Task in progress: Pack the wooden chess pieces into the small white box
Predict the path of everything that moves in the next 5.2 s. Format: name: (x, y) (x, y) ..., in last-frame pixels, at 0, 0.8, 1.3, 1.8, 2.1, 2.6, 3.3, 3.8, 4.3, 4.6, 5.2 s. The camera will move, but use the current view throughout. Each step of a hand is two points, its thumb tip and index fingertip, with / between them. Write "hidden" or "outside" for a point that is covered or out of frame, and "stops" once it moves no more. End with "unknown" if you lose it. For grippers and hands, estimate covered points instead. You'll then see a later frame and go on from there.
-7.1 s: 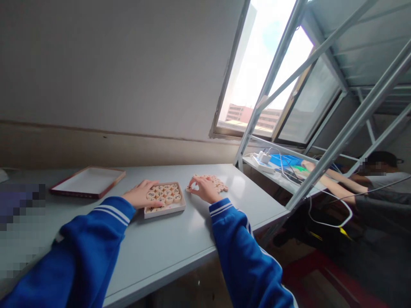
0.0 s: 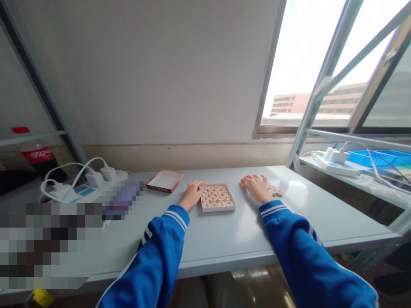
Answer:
round wooden chess piece: (243, 184) (205, 187) stops
round wooden chess piece: hidden hidden hidden hidden hidden (241, 178) (220, 186) stops
right hand: (246, 183)/(242, 184) (240, 180)/(237, 177) (220, 183)/(217, 180) (216, 188)/(212, 186) (226, 183)/(221, 180) (240, 179)/(238, 177) (220, 187)/(217, 185) (235, 179)/(232, 177) unknown

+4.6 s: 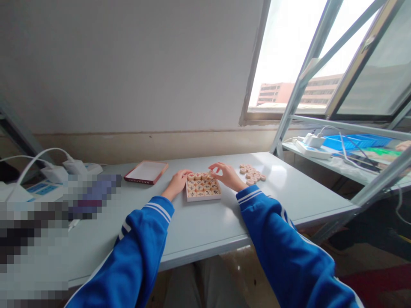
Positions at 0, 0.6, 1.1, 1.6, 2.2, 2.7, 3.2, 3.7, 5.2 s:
round wooden chess piece: hidden hidden hidden hidden hidden (240, 171) (224, 170) (203, 178) hidden

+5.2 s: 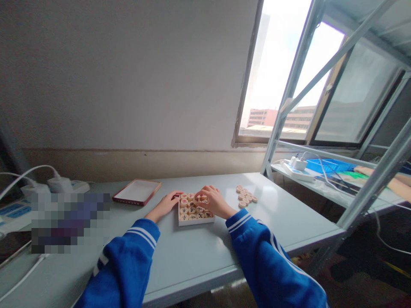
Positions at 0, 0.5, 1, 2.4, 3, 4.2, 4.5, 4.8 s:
right hand: (196, 204)/(196, 198) (197, 204)/(196, 199) (196, 204)/(195, 199) (196, 205)/(195, 200) (196, 206)/(195, 198) (196, 201)/(194, 198) (234, 198)/(234, 194) (240, 205)/(235, 204)

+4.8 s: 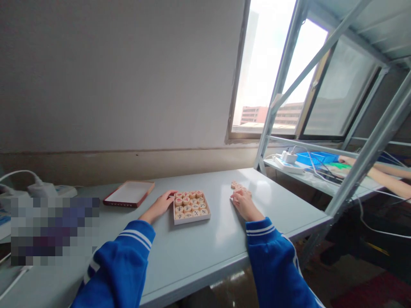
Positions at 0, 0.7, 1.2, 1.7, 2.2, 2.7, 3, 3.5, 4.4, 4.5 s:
round wooden chess piece: (233, 198) (204, 195) (193, 197) (193, 199) (193, 199) (193, 199) (193, 199) (193, 199) (193, 199) hidden
round wooden chess piece: hidden hidden (227, 198) (225, 200) (222, 202) (205, 195) (199, 196) (201, 197) hidden hidden
round wooden chess piece: hidden hidden hidden hidden hidden (234, 192) (234, 192) (234, 192) (201, 199) (189, 200)
left hand: (175, 195)/(179, 192) (174, 194)/(179, 192) (174, 193)/(180, 194) (174, 193)/(179, 193) (172, 193)/(178, 190) (172, 196)/(178, 190) (174, 194)/(178, 191) (174, 194)/(178, 192) (181, 196)/(170, 211) (180, 195)/(170, 212)
right hand: (235, 200)/(230, 199) (202, 194)/(201, 190) (193, 199)/(191, 195) (208, 193)/(204, 190) (222, 198)/(221, 198) (205, 196)/(204, 192) (201, 199)/(201, 195) (203, 197)/(202, 195) (201, 199)/(203, 196) (185, 206)/(188, 202)

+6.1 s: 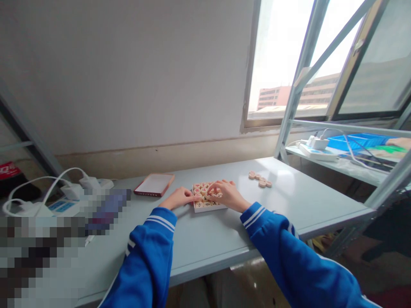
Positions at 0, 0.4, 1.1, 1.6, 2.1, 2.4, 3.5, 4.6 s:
round wooden chess piece: (262, 184) (262, 184) (251, 190) (213, 196) stops
round wooden chess piece: (268, 184) (268, 184) (268, 184) (268, 184) (269, 185) (241, 188) (220, 195) (220, 195)
bunch of wooden chess pieces: hidden hidden hidden (257, 178) (257, 178) (257, 178) (256, 179) (239, 186)
left hand: (202, 199)/(190, 205) (199, 196)/(190, 205) (194, 196)/(190, 204) stops
right hand: (207, 198)/(210, 194) (210, 197)/(209, 195) (249, 189)/(250, 188) (212, 198)/(213, 193) (268, 183)/(269, 184) (238, 188)/(238, 186) (248, 180)/(246, 173) (236, 186)/(232, 185)

